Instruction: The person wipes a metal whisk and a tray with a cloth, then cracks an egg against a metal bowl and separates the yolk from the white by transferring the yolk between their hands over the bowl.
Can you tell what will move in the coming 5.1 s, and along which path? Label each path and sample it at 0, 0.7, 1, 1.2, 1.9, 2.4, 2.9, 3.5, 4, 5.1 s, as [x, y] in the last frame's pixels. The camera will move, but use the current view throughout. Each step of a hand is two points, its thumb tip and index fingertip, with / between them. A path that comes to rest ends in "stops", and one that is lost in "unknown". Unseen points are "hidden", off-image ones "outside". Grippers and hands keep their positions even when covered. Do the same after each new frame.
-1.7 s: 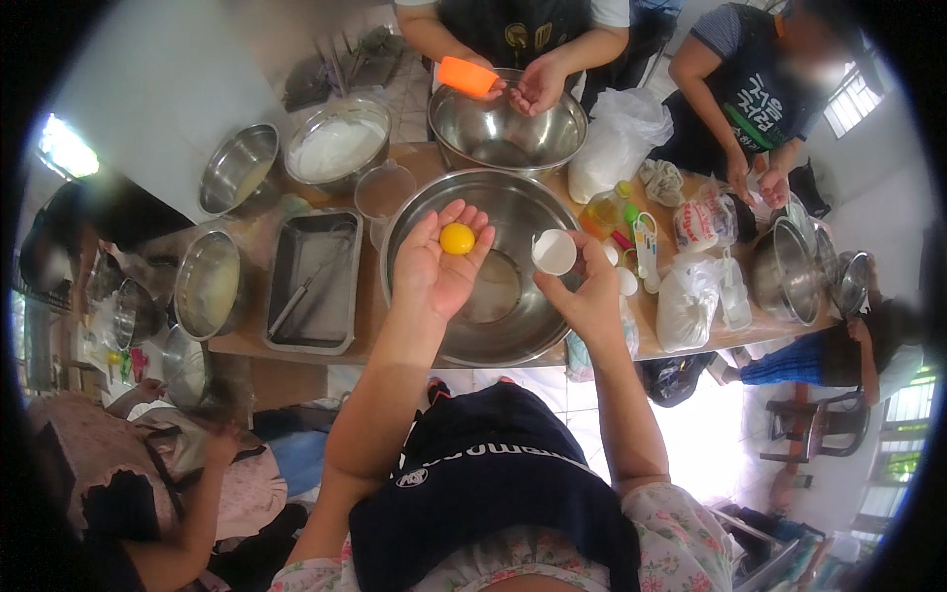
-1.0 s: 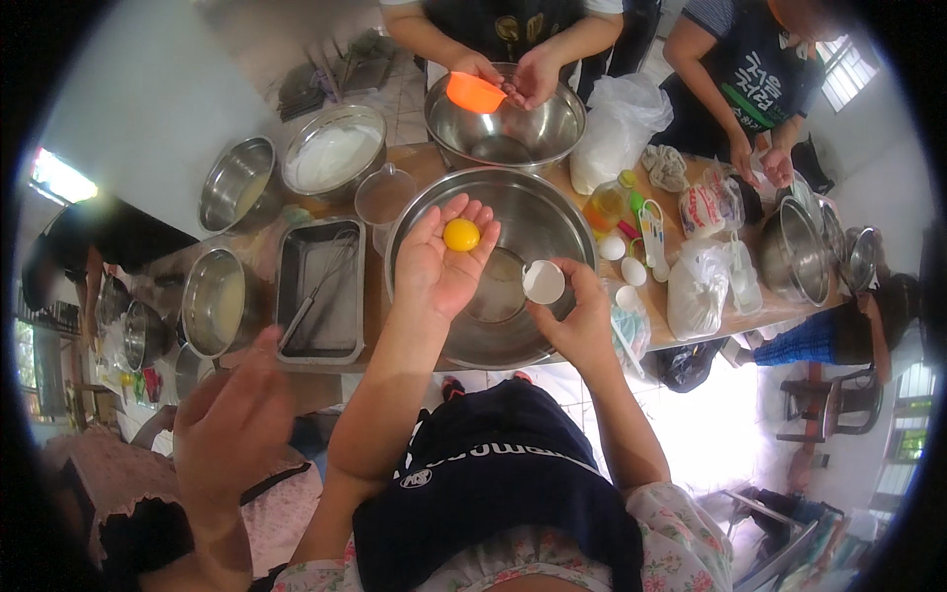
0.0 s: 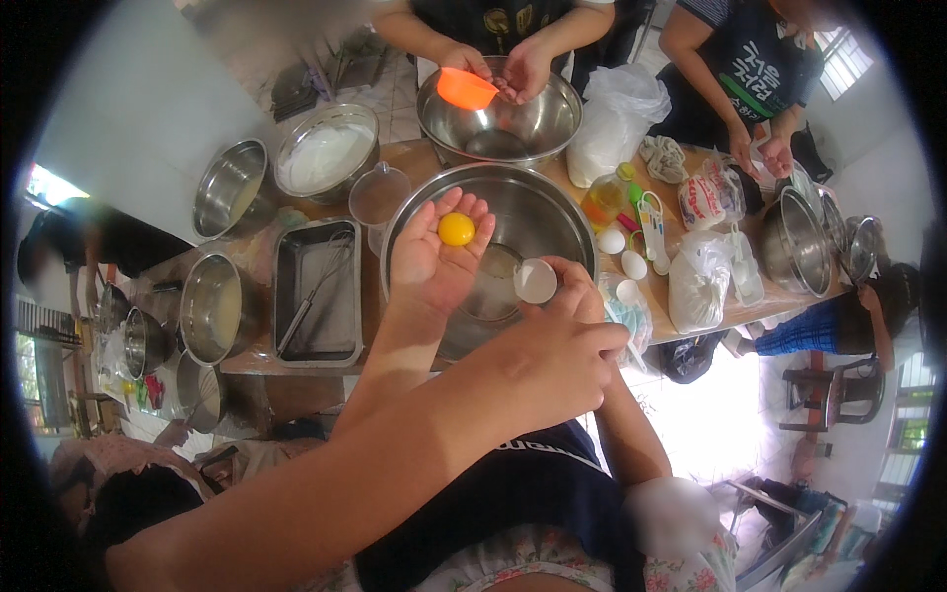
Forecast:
egg yolk: [456, 228] [453, 230] [451, 232] [453, 233] [462, 233] [473, 241] [484, 249] [468, 248] stops
white eggshell half: [536, 280] [530, 275] [533, 276] [534, 276] [661, 207] [344, 304] [587, 270] [534, 272] stops
left hand: [428, 204]/[454, 197] [425, 206]/[449, 202] [425, 207]/[448, 202] [426, 207]/[448, 204] [456, 212]/[476, 211] [460, 226]/[486, 218] [461, 225]/[485, 220] [443, 222]/[470, 216] [433, 223]/[460, 215] [435, 222]/[462, 214]
right hand: [528, 304]/[547, 264] [522, 303]/[542, 262] [524, 303]/[543, 260] [532, 302]/[543, 262] [634, 224]/[659, 193] [369, 340]/[340, 274] [568, 306]/[585, 248] [521, 298]/[539, 257] stops

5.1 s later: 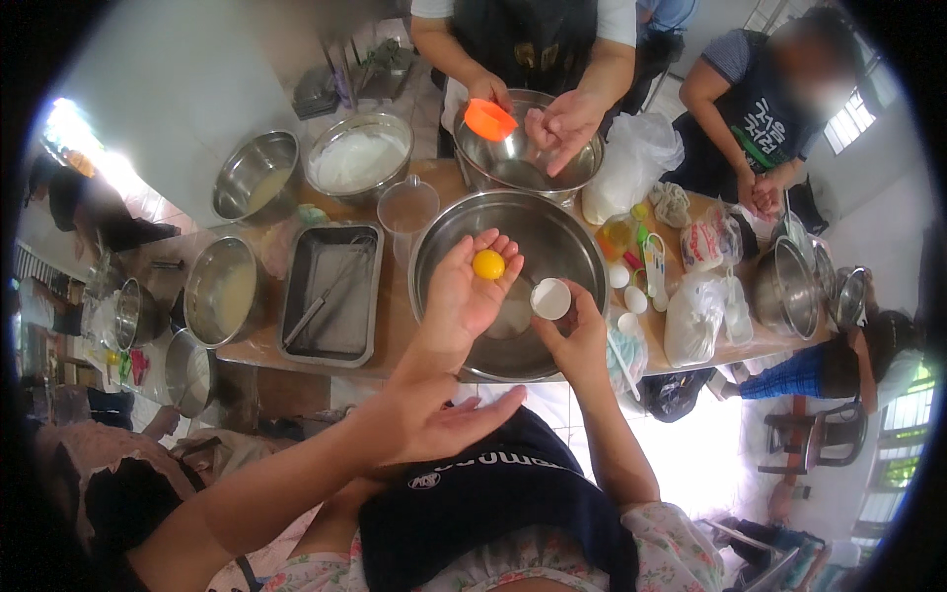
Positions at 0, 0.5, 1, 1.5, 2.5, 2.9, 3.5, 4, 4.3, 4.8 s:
egg yolk: [488, 265] [486, 260] [458, 234] [452, 246] [339, 324] [340, 321] [326, 283] [405, 224] [540, 242] [602, 262]
white eggshell half: [550, 299] [551, 298] [485, 300] [507, 258] [654, 276] [659, 282] [664, 292] [662, 306] [643, 306] [613, 303]
left hand: [468, 237]/[494, 233] [463, 232]/[489, 228] [431, 206]/[459, 201] [421, 214]/[454, 208] [324, 305]/[339, 304] [324, 303]/[340, 302] [309, 263]/[325, 260] [385, 194]/[410, 189] [523, 207]/[550, 212] [592, 229]/[617, 236]
right hand: [538, 317]/[558, 285] [536, 317]/[556, 284] [473, 322]/[481, 287] [486, 272]/[502, 238] [637, 280]/[649, 270] [643, 287]/[658, 277] [648, 294]/[662, 285] [643, 310]/[663, 300] [628, 316]/[652, 303] [600, 320]/[620, 296]

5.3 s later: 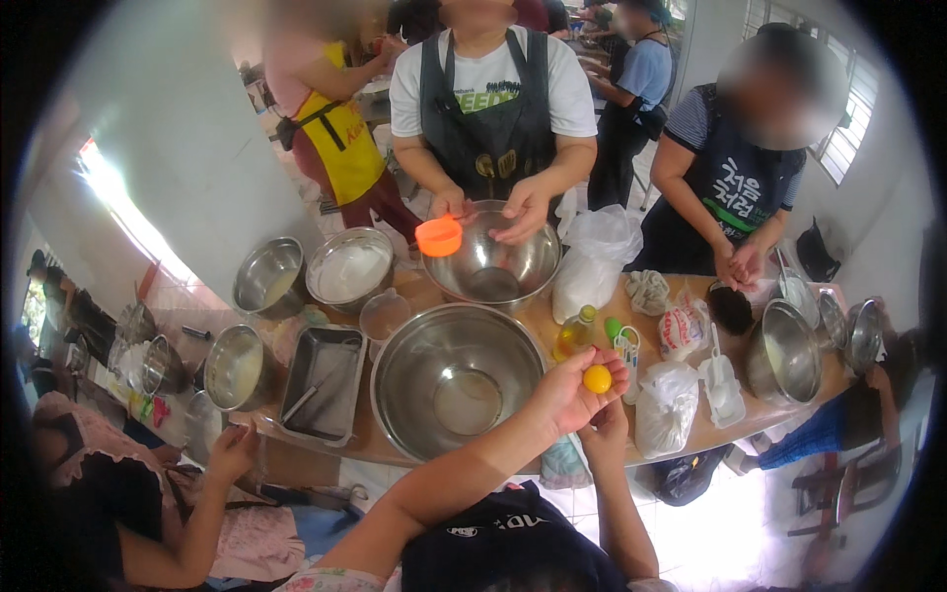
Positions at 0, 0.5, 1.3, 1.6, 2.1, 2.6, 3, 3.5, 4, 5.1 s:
egg yolk: [598, 379] [601, 380] [593, 380] [580, 379] [573, 383] [483, 367] [441, 386] [441, 390] [460, 396] [473, 383]
left hand: [589, 350]/[613, 356] [592, 352]/[616, 358] [582, 352]/[609, 358] [568, 349]/[594, 354] [563, 353]/[590, 356] [463, 339]/[493, 337] [416, 351]/[442, 348] [402, 354]/[432, 349] [385, 337]/[426, 333] [424, 365]/[450, 362]
right hand: [572, 414]/[592, 387] [579, 408]/[600, 381] [580, 411]/[598, 386] [583, 413]/[601, 387] [598, 400]/[606, 380] [536, 353]/[505, 348] [460, 358]/[440, 349] [461, 360]/[439, 353] [482, 369]/[456, 359] [496, 351]/[466, 341]

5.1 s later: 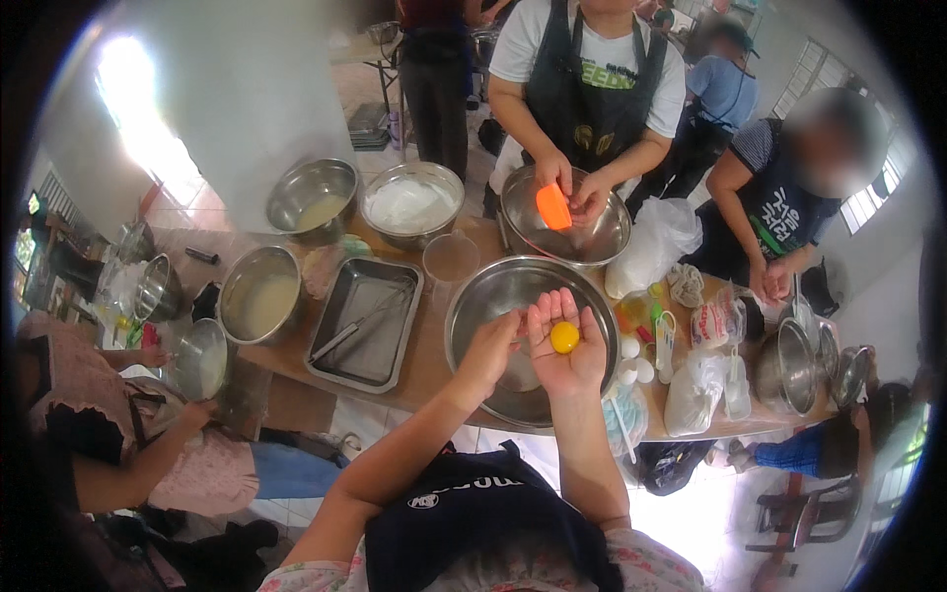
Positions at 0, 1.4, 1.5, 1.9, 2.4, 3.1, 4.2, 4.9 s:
egg yolk: [564, 337] [508, 322] [474, 322] [398, 314] [389, 330] [389, 343] [407, 319] [429, 313]
metal whisk: [360, 323] [360, 323] [360, 323] [360, 323] [361, 321] [327, 300] [321, 293] [321, 293]
left hand: [509, 313]/[528, 314] [453, 303]/[478, 294] [420, 300]/[440, 292] [378, 316]/[387, 320] [388, 328]/[396, 326] [329, 345]/[334, 310] [420, 296]/[434, 295] [454, 279]/[468, 283]
right hand: [588, 309]/[568, 294] [523, 289]/[495, 279] [492, 286]/[464, 276] [420, 286]/[395, 275] [407, 305]/[386, 296] [407, 319]/[384, 311] [430, 294]/[404, 281] [453, 289]/[429, 274]

